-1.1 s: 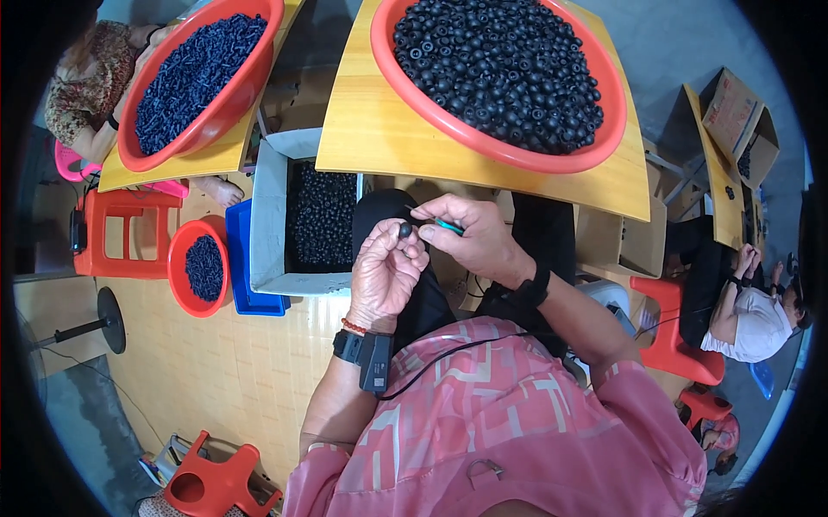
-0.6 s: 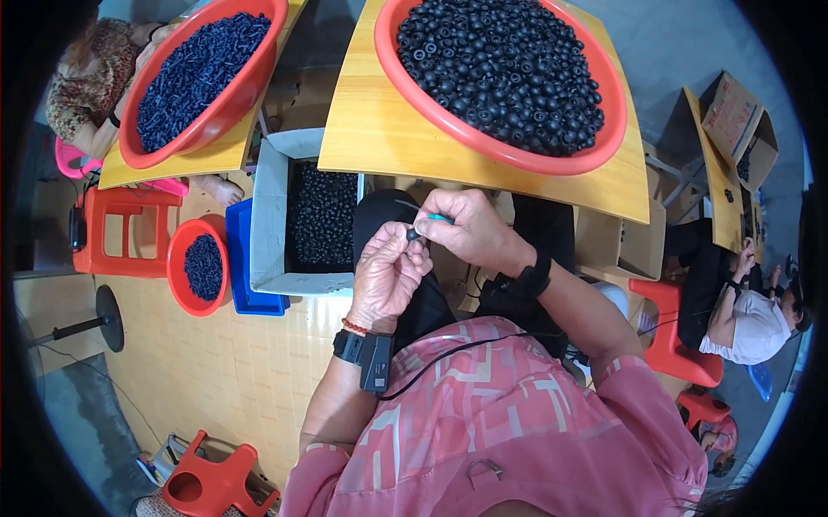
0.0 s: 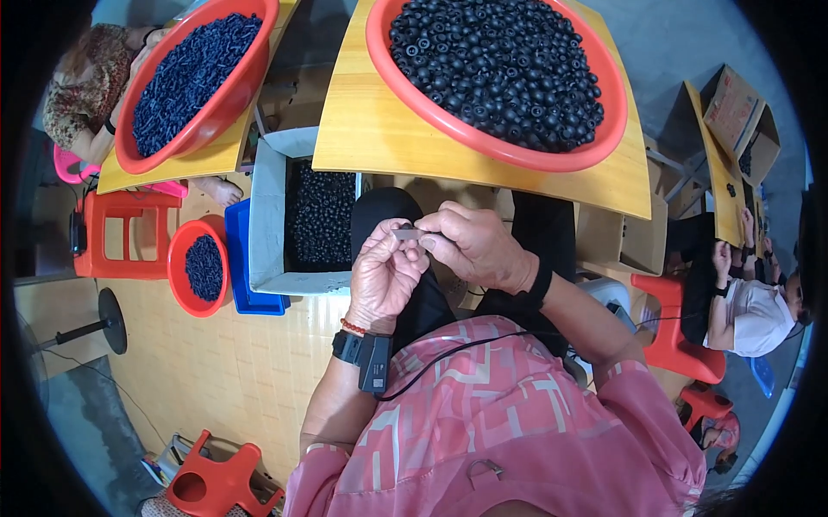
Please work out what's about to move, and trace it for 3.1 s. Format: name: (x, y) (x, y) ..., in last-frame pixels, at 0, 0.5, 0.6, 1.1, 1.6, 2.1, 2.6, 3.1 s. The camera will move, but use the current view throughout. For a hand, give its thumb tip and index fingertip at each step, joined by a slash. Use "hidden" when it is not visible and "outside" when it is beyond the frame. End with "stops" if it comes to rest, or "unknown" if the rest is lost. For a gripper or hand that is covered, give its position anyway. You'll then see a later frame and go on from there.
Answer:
small knife with green handle: (417, 234) (416, 237) (416, 235) (416, 237) (416, 235) (415, 237) (441, 221) (423, 205)
right hand: (430, 243)/(427, 231) (432, 244)/(427, 234) (432, 243)/(428, 232) (431, 245)/(429, 234) (432, 243)/(429, 231) (431, 245)/(426, 233) (431, 230)/(427, 217) (413, 218)/(417, 222)

